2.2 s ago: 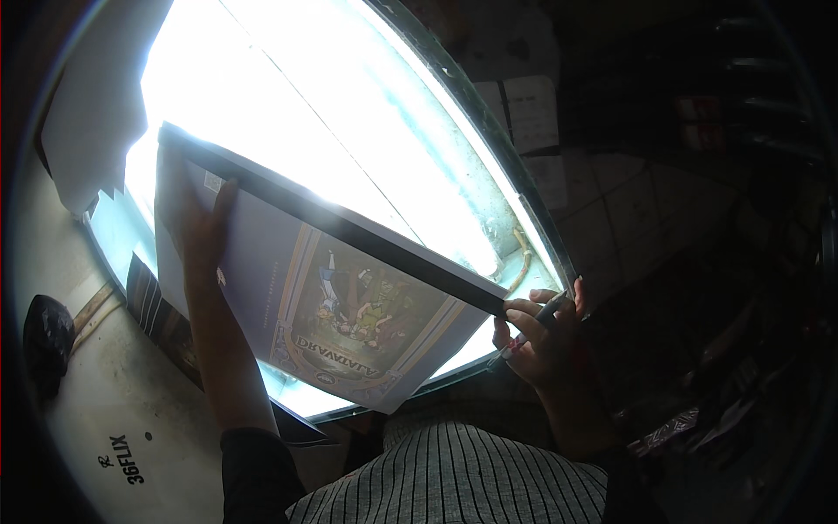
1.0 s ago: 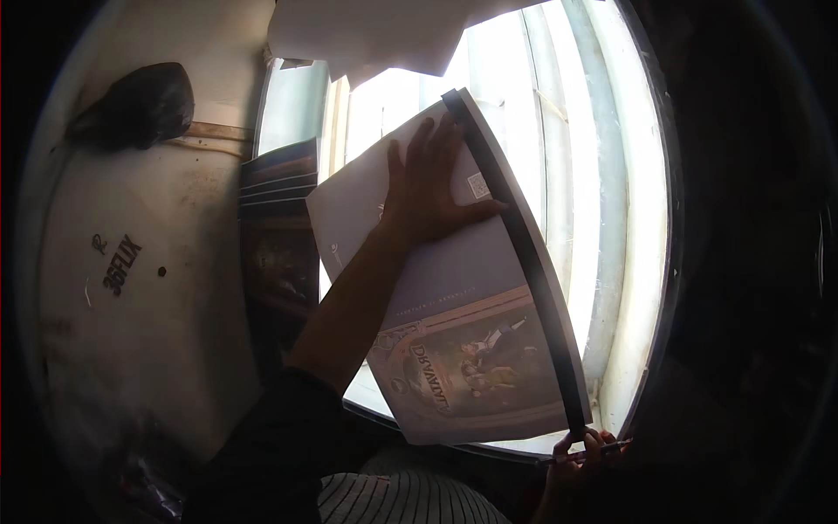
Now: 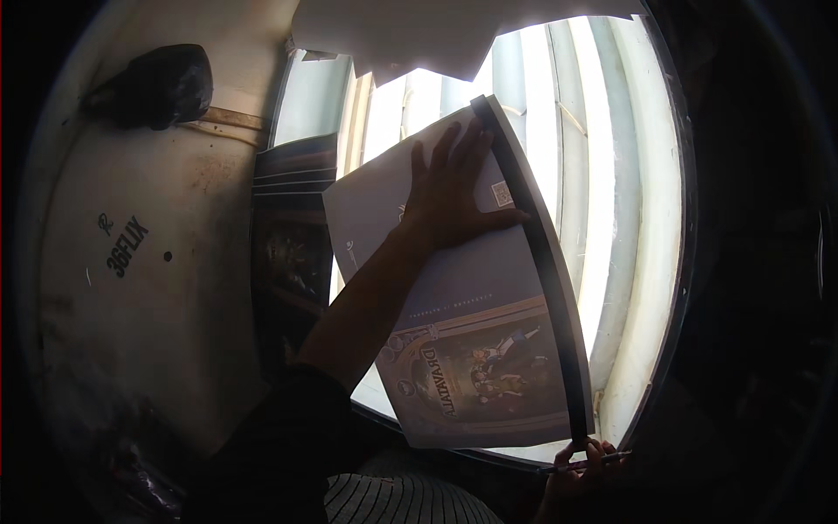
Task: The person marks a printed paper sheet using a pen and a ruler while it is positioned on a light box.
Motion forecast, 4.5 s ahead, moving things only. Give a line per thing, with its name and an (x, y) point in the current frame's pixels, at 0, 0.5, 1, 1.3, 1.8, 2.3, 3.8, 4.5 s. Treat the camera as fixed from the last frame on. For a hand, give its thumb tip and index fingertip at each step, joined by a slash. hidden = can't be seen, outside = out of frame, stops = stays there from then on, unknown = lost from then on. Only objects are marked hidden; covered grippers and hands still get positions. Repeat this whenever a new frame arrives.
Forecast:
printed cover sheet: (460, 297) (467, 298) (467, 293) (452, 295) hidden hidden (492, 279) (532, 250)
long black ruler: (545, 262) (554, 308) (558, 288) (551, 261) hidden hidden (578, 271) (669, 243)
marker pen: (592, 461) (583, 464) (631, 456) (629, 165) (545, 82) (544, 87) (651, 439) (648, 445)
right hand: (578, 446)/(591, 445) (573, 442)/(584, 442) (610, 464)/(637, 432) (601, 151)/(603, 138) (510, 87)/(513, 82) (511, 94)/(514, 86) (626, 425)/(672, 404) (646, 436)/(658, 416)

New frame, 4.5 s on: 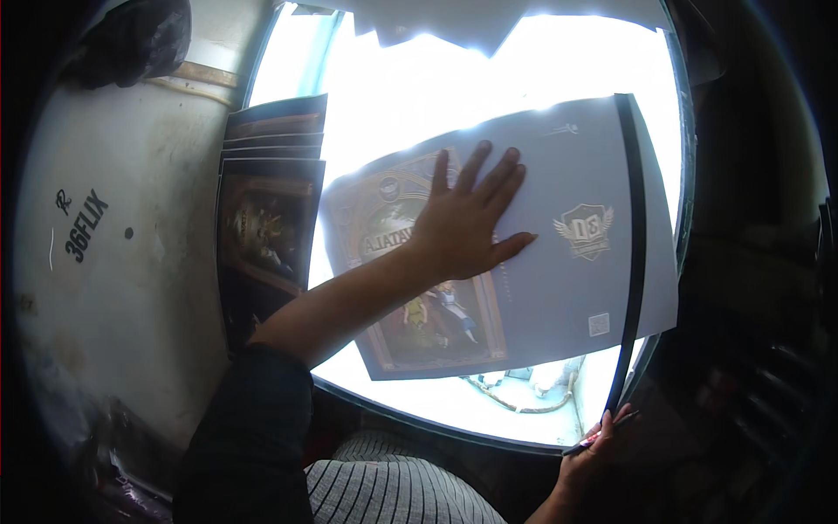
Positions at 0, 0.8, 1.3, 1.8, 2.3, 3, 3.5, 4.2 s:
long black ruler: (638, 249) (497, 248) (498, 248) (503, 245) (502, 245) (500, 245) (491, 262) (491, 265)
marker pen: (600, 434) (524, 427) (515, 430) stops
left hand: (525, 232)/(513, 164) (497, 211)/(479, 147) (486, 222)/(465, 140) unknown
right hand: (598, 425)/(610, 408) (516, 423)/(508, 416) (504, 425)/(502, 414) (502, 428)/(502, 415) unknown

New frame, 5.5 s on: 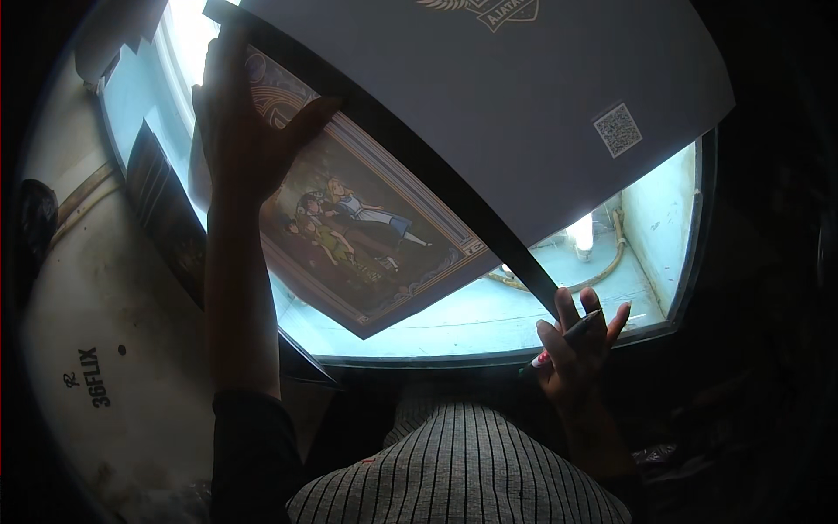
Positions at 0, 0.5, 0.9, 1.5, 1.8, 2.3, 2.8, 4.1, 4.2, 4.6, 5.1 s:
printed cover sheet: (426, 124) (402, 104) (383, 87) (358, 94) (367, 92) (380, 89) (391, 104) (372, 95) (373, 97) (377, 93) (389, 98)
long black ruler: (412, 151) (402, 127) (397, 102) (373, 113) (428, 105) (394, 103) (392, 126) (377, 104) (375, 100) (391, 123) (394, 123)
marker pen: (560, 343) (566, 339) (567, 335) (557, 331) (566, 332) (565, 334) (559, 338) outside outside (578, 273) (561, 334)
left hand: (328, 99)/(251, 19) (349, 102)/(251, 10) (366, 109)/(250, 19) (340, 113)/(225, 30) unknown
right hand: (542, 342)/(536, 323) (555, 332)/(542, 318) (551, 333)/(551, 313) (545, 331)/(540, 315) (554, 327)/(549, 313) (552, 326)/(549, 312) (543, 326)/(537, 317) outside outside (540, 251)/(539, 234) (553, 316)/(545, 302)

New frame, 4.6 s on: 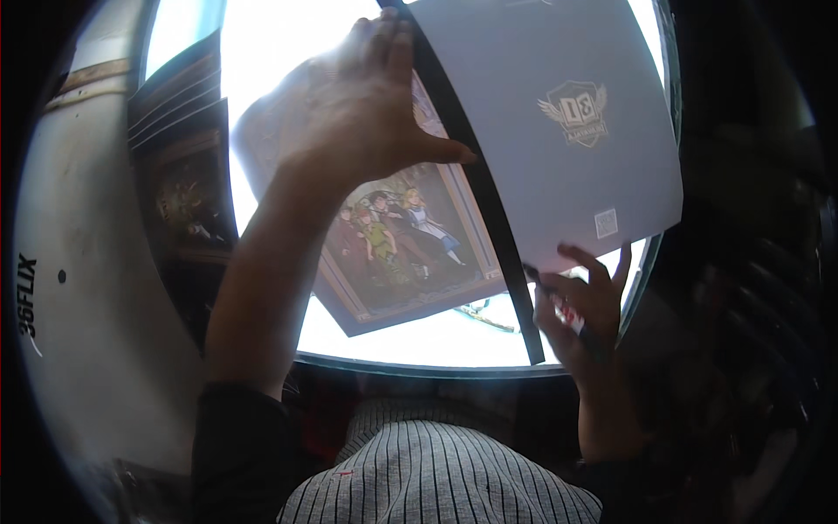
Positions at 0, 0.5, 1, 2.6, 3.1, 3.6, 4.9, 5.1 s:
long black ruler: (478, 170) (466, 168) (458, 170) (459, 157) (461, 156) (457, 156) (445, 166) (456, 168)
marker pen: (563, 308) (520, 360) stops
left hand: (447, 137)/(399, 15) (447, 146)/(419, 18) (441, 149)/(418, 21) (449, 161)/(401, 26) (451, 161)/(403, 26) unknown
right hand: (539, 289)/(543, 278) (513, 347)/(516, 332) (514, 356)/(506, 335) (519, 348)/(514, 335) (518, 350)/(514, 335) (519, 349)/(513, 336) (508, 348)/(507, 337) unknown

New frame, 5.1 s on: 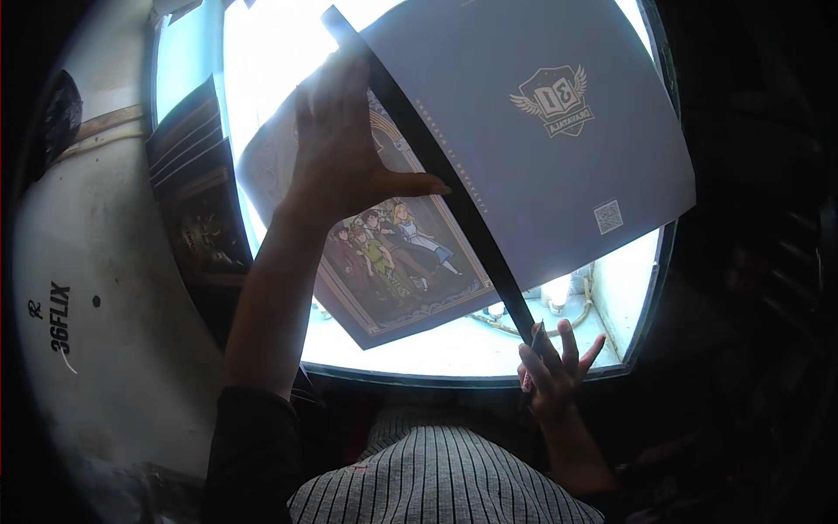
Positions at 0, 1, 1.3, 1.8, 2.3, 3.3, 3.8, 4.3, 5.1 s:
printed cover sheet: (453, 153) (456, 147) (446, 144) (443, 151) (430, 151) (423, 162) (454, 155) hidden hidden
printed cover sheet: (209, 253) (209, 253) (209, 253) (209, 253) (209, 253) (209, 253) (209, 253) (209, 253) (224, 263)
long black ruler: (443, 177) (440, 174) (448, 167) (443, 172) (458, 177) (450, 181) (450, 168) (501, 128) (516, 131)
marker pen: (532, 361) (530, 362) (535, 362) (532, 366) (517, 49) (566, 342) (546, 350) (541, 341) (551, 343)
left hand: (439, 182)/(378, 47) (434, 179)/(370, 48) (443, 190)/(371, 53) (440, 180)/(367, 50) (453, 173)/(373, 48) (440, 174)/(362, 48) (356, 134)/(300, 82) unknown

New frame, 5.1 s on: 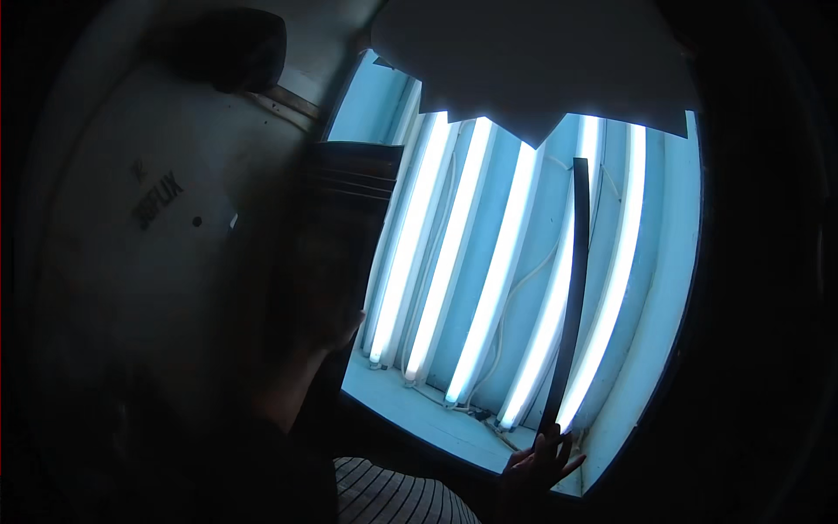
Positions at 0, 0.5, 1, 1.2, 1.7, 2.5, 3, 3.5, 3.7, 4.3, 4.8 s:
printed cover sheet: (334, 282) (444, 358) (336, 101) outside (471, 343) (477, 313) (480, 311) (483, 308) (485, 313) (483, 307) (492, 298)
long black ruler: (577, 295) (592, 326) (597, 324) (597, 365) (605, 318) (595, 288) (599, 292) (599, 295) (617, 291) (561, 288) (567, 285)
marker pen: (537, 458) (597, 471) hidden hidden hidden (576, 465) (575, 458) (590, 457) (597, 453) (538, 458) (537, 466)
left hand: (358, 305)/(347, 267) (487, 271)/(493, 190) (130, 82)/(145, 39) (359, 368)/(374, 340) (500, 417)/(505, 363) (555, 299)/(562, 241) unknown
right hand: (534, 447)/(543, 429) (586, 456)/(617, 442) (588, 454)/(633, 442) (593, 451)/(633, 439) (593, 455)/(628, 442) (564, 455)/(596, 446) (560, 451)/(596, 442) (589, 438)/(621, 434) (607, 446)/(623, 438) (540, 450)/(551, 445) (538, 456)/(545, 454)

